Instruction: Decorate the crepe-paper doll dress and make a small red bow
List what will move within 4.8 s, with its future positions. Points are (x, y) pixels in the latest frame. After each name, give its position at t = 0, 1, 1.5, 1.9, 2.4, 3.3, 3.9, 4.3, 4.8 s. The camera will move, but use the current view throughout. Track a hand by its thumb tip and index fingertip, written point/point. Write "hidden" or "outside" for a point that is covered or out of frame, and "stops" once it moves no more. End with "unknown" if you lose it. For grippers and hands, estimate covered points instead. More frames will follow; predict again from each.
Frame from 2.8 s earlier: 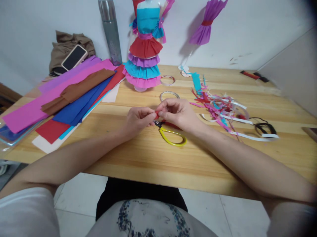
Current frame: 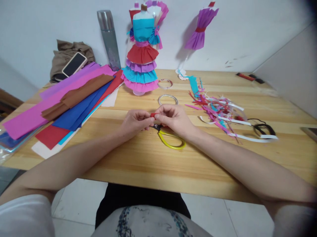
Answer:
small red crepe paper piece: (153, 115) (150, 111) (144, 106) (136, 99) (153, 118) (157, 110) (170, 95) (186, 74) (177, 57)
scissors with red and yellow handles: (165, 134) (165, 134) (163, 131) (160, 108) (164, 110) (171, 99) (191, 79) (218, 55) (200, 73)
left hand: (157, 120)/(153, 124) (154, 112)/(149, 120) (149, 106)/(144, 114) (140, 99)/(137, 107) (156, 123)/(149, 129) (158, 111)/(154, 117) (174, 100)/(165, 103) (188, 76)/(181, 82) (185, 53)/(174, 71)
right hand: (148, 117)/(155, 118) (168, 131)/(154, 123) (167, 131)/(159, 128) (160, 118)/(158, 110) (149, 122)/(157, 112) (155, 109)/(163, 102) (166, 96)/(177, 86) (187, 73)/(194, 68) (187, 82)/(170, 83)

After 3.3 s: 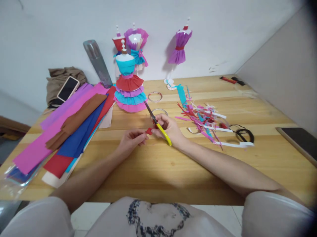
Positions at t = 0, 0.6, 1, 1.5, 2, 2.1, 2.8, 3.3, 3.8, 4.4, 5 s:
small red crepe paper piece: (149, 132) (157, 121) (167, 106) (158, 94) (159, 97) (159, 98) (159, 100) (157, 100) stops
scissors with red and yellow handles: (158, 126) (169, 116) (185, 103) (174, 116) (171, 119) (169, 119) (169, 118) (170, 118) (168, 119) stops
left hand: (149, 135)/(147, 136) (162, 125)/(154, 128) (169, 108)/(164, 113) (163, 91)/(157, 104) (164, 95)/(158, 105) (164, 96)/(158, 105) (163, 98)/(158, 107) (160, 100)/(158, 105) (159, 101)/(158, 106) (162, 102)/(158, 107) (163, 102)/(157, 107)
right hand: (147, 133)/(154, 123) (153, 127)/(162, 112) (166, 110)/(175, 97) (167, 119)/(156, 110) (156, 121)/(156, 111) (155, 121)/(156, 111) (157, 119)/(158, 116) (160, 119)/(155, 114) (157, 120)/(156, 118) (156, 120)/(156, 118) (155, 120)/(157, 121)

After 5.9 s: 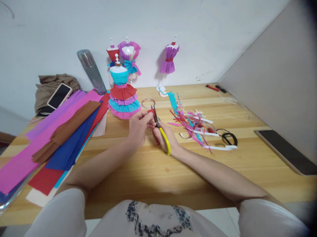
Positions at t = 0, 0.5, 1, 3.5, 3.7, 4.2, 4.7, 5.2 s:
small red crepe paper piece: (151, 112) (151, 112) (151, 113) (149, 116) (149, 116) (149, 114) (149, 115) (147, 119)
left hand: (155, 112)/(151, 117) (155, 112)/(151, 117) (155, 112)/(151, 117) (151, 118)/(147, 120) (150, 118)/(146, 120) (152, 117)/(149, 118) (151, 117)/(147, 119) (148, 120)/(146, 123)

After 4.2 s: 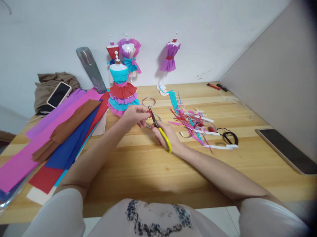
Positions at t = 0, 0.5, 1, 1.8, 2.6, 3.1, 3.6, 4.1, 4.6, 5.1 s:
small red crepe paper piece: (150, 113) (149, 113) (147, 118) (147, 118) (129, 104) (141, 113) (142, 114) (155, 119) stops
scissors with red and yellow handles: (159, 129) (160, 129) (157, 131) (157, 133) (153, 155) (154, 153) stops
left hand: (152, 116)/(149, 117) (151, 116)/(147, 118) (148, 118)/(146, 122) (146, 120)/(143, 123) (129, 105)/(126, 109) (141, 115)/(137, 120) (143, 115)/(138, 119) (160, 121)/(152, 124) (159, 121)/(156, 125) (161, 122)/(155, 126)
right hand: (149, 128)/(153, 132) (150, 129)/(152, 131) (148, 132)/(153, 133) (147, 133)/(152, 135) (154, 156)/(145, 147) (141, 150)/(134, 149) (151, 135)/(150, 140) (168, 113)/(170, 118) (157, 123)/(159, 123) (178, 112)/(177, 115)

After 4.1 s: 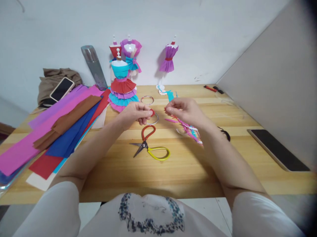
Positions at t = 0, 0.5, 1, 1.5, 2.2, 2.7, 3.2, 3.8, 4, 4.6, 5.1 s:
small red crepe paper piece: (152, 113) (154, 114) (153, 114) (153, 114) (155, 114) (156, 112) (155, 113) (153, 114) (153, 113) (147, 106) (143, 101)
left hand: (156, 114)/(149, 117) (156, 115)/(152, 118) (157, 116)/(151, 119) (155, 115)/(151, 119) (158, 115)/(153, 117) (157, 109)/(153, 117) (157, 114)/(151, 118) (157, 118)/(154, 116) (157, 118)/(154, 113) (149, 108)/(144, 106) (144, 103)/(140, 101)
right hand: (164, 109)/(166, 113) (153, 116)/(156, 117) (174, 109)/(173, 112) (191, 110)/(188, 110) (154, 116)/(157, 116) (158, 111)/(158, 118) (156, 112)/(155, 112) (153, 115)/(158, 117) (153, 114)/(158, 117) (156, 148)/(143, 145) (153, 145)/(147, 144)

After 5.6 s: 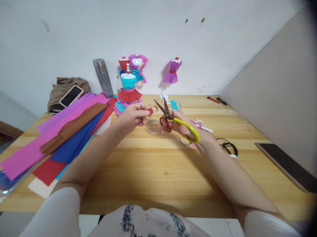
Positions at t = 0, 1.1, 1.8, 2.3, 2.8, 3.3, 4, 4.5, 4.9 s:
small red crepe paper piece: (150, 111) (151, 115) (151, 116) (151, 116) (151, 116) (149, 107) (150, 114) (152, 116) (153, 118)
scissors with red and yellow handles: (172, 120) (163, 127) (163, 127) (163, 128) (163, 127) (156, 142) (151, 154) (153, 155) (155, 155)
left hand: (152, 113)/(148, 111) (152, 118)/(149, 118) (152, 118)/(149, 118) (152, 119)/(149, 118) (152, 118)/(149, 118) (152, 110)/(148, 106) (152, 117)/(150, 113) (153, 119)/(152, 116) (154, 120)/(153, 117)
right hand: (177, 129)/(166, 121) (158, 133)/(152, 126) (156, 132)/(153, 128) (153, 133)/(154, 129) (154, 130)/(154, 127) (149, 146)/(151, 144) (154, 156)/(147, 150) (147, 150)/(140, 143) (154, 128)/(152, 127)

